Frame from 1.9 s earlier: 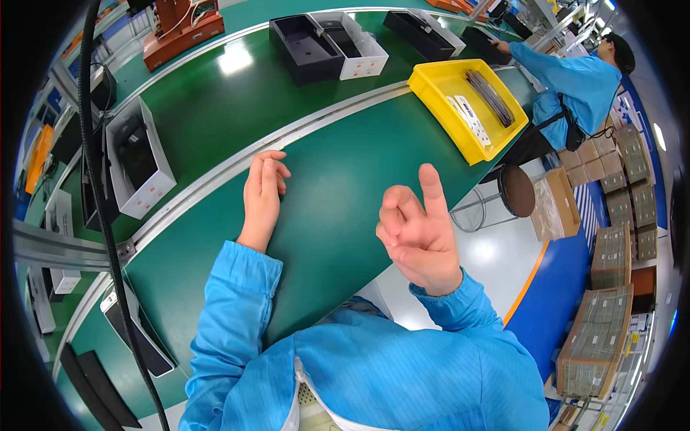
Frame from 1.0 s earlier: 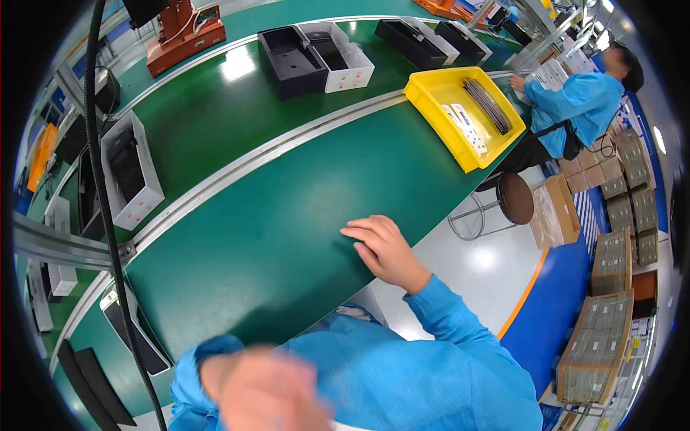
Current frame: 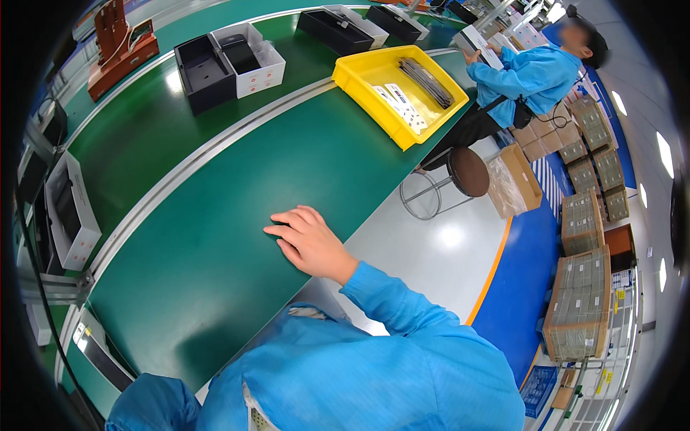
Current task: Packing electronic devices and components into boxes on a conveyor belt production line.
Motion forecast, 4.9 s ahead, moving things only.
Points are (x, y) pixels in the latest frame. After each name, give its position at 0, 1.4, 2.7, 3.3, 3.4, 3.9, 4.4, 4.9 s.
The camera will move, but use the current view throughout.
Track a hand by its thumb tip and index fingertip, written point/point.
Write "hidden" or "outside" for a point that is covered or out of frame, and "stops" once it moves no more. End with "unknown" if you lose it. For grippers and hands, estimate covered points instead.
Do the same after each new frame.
black handheld terminal: (240, 55) (240, 55) (240, 55) (240, 55) (211, 93) (217, 79) (212, 91) (204, 96)
left hand: (210, 410)/(218, 418) (307, 423)/outside (311, 333)/(320, 326) (304, 267)/(321, 263) (299, 260)/(313, 256) (333, 250)/(330, 257) (314, 256)/(313, 254) (310, 256)/(311, 256)
right hand: (283, 239)/(271, 228) (310, 237)/(299, 227) (297, 250)/(286, 240) (220, 52)/(222, 40) (196, 60)/(202, 46) (176, 61)/(186, 57) (185, 66)/(195, 59) (169, 90)/(183, 63)

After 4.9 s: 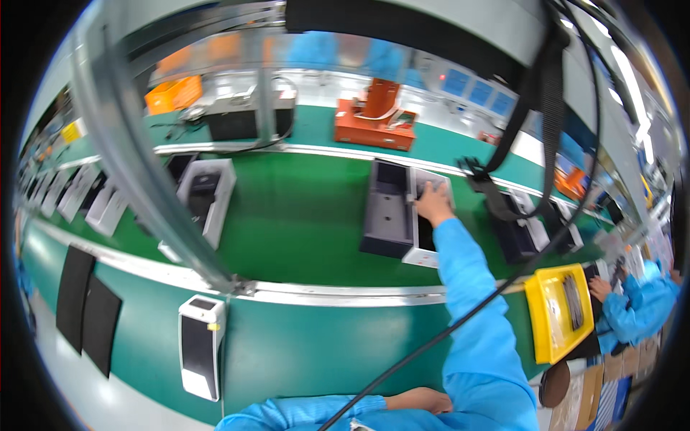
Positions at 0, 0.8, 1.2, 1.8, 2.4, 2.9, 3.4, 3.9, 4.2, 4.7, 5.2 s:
black handheld terminal: (427, 224) (405, 220) (426, 220) (412, 216) (407, 227) (397, 226) (393, 226) (379, 226) (370, 226) (374, 264) (374, 264)
left hand: (439, 409)/(439, 409) (440, 404)/(444, 402) (452, 386)/(456, 383) (452, 377)/(455, 374) (444, 414)/(457, 404) (440, 419)/(452, 411) (439, 420)/(449, 412) (436, 425)/(442, 419) (432, 422)/(440, 410) (453, 411)/(468, 411) (438, 421)/(451, 428)
right hand: (410, 199)/(429, 183) (387, 193)/(402, 179) (418, 201)/(428, 178) (409, 199)/(419, 173) (391, 204)/(412, 174) (382, 203)/(403, 173) (376, 202)/(399, 172) (366, 201)/(390, 170) (355, 201)/(378, 173) (399, 311)/(381, 302) (377, 332)/(367, 311)

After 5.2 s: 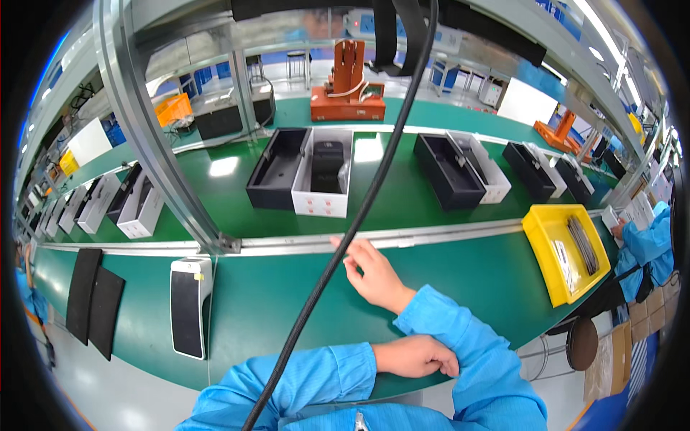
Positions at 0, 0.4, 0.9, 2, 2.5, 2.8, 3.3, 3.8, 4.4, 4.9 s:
black handheld terminal: (472, 162) (472, 162) (472, 162) (472, 162) (472, 162) (472, 162) (472, 162) (472, 162) (438, 169) (435, 160)
right hand: (351, 264)/(334, 238) (352, 269)/(336, 233) (355, 278)/(322, 269) (355, 282)/(324, 272) (360, 282)/(327, 268) (364, 281)/(332, 274) (366, 282)/(341, 278) (363, 265)/(346, 258) (426, 149)/(431, 140) (423, 145)/(427, 132)

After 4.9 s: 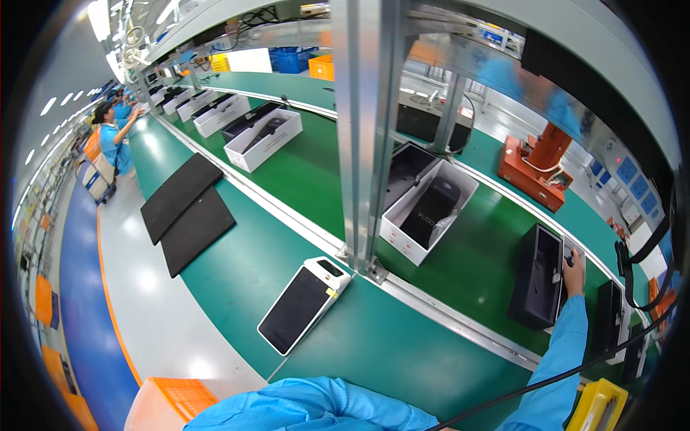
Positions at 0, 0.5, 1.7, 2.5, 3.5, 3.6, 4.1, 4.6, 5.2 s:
black handheld terminal: (567, 278) (564, 272) (554, 295) (544, 284) (539, 273) (545, 278) (541, 273) (538, 273) (533, 272)
right hand: (567, 257)/(577, 245) (563, 258)/(575, 246) (558, 258)/(570, 245) (533, 256)/(548, 240) (533, 251)/(551, 229) (539, 253)/(557, 232) (525, 247)/(546, 225) (523, 242)/(547, 222) (517, 240)/(541, 222)

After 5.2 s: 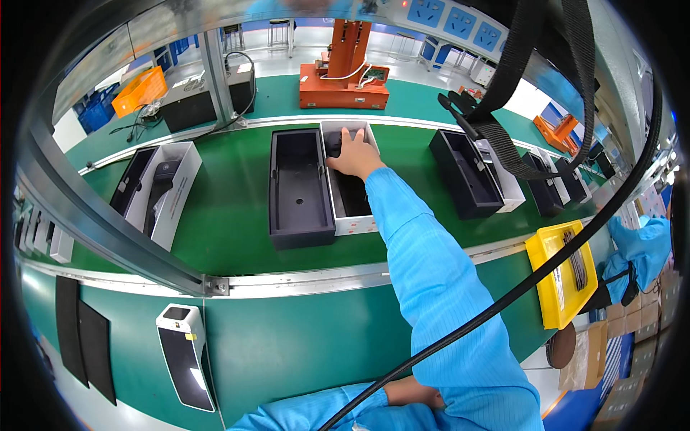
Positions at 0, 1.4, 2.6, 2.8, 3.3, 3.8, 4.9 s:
black handheld terminal: (350, 185) (283, 172) stops
left hand: (444, 400)/(455, 385) (396, 286)/(412, 272) (359, 267)/(383, 264) (356, 264)/(382, 264) (370, 262)/(390, 257) (379, 263)/(400, 259) (396, 259)/(414, 259)
right hand: (327, 161)/(348, 127) (406, 270)/(406, 250) (363, 300)/(362, 271) (362, 298)/(358, 269) (368, 296)/(369, 263) (383, 282)/(380, 252) (400, 286)/(397, 263)

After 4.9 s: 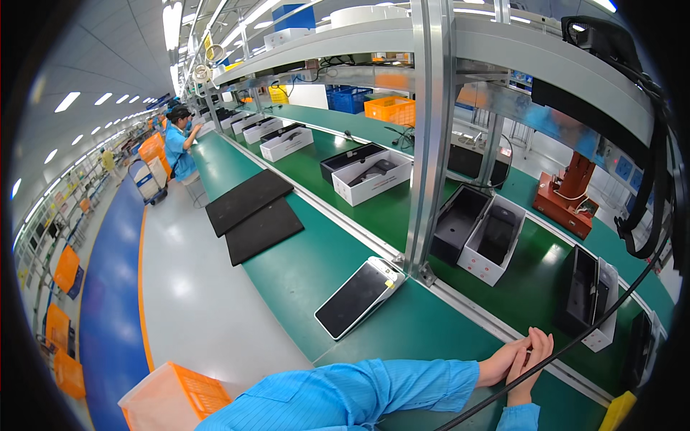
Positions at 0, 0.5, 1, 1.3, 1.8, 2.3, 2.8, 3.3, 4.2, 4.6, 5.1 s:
black handheld terminal: (599, 302) (599, 302) (599, 302) (599, 302) (599, 302) (591, 299) (585, 297) (572, 301) (556, 301) (555, 297) (562, 297)
left hand: (531, 333)/(541, 341) (539, 337)/(548, 341) (536, 338)/(546, 345) (534, 337)/(542, 342) (542, 361)/(551, 354) (543, 384)/(548, 384) (544, 383)/(549, 382) (542, 388)/(548, 386) (543, 396)/(549, 388) (546, 398)/(553, 386) (551, 401)/(560, 388)
right hand: (525, 348)/(533, 331) (542, 348)/(547, 333) (538, 353)/(543, 339) (537, 346)/(543, 329) (576, 338)/(583, 324) (595, 286)/(601, 280) (581, 277)/(594, 269) (574, 276)/(594, 266) (568, 271)/(593, 259) (567, 270)/(591, 257) (566, 276)/(589, 262)

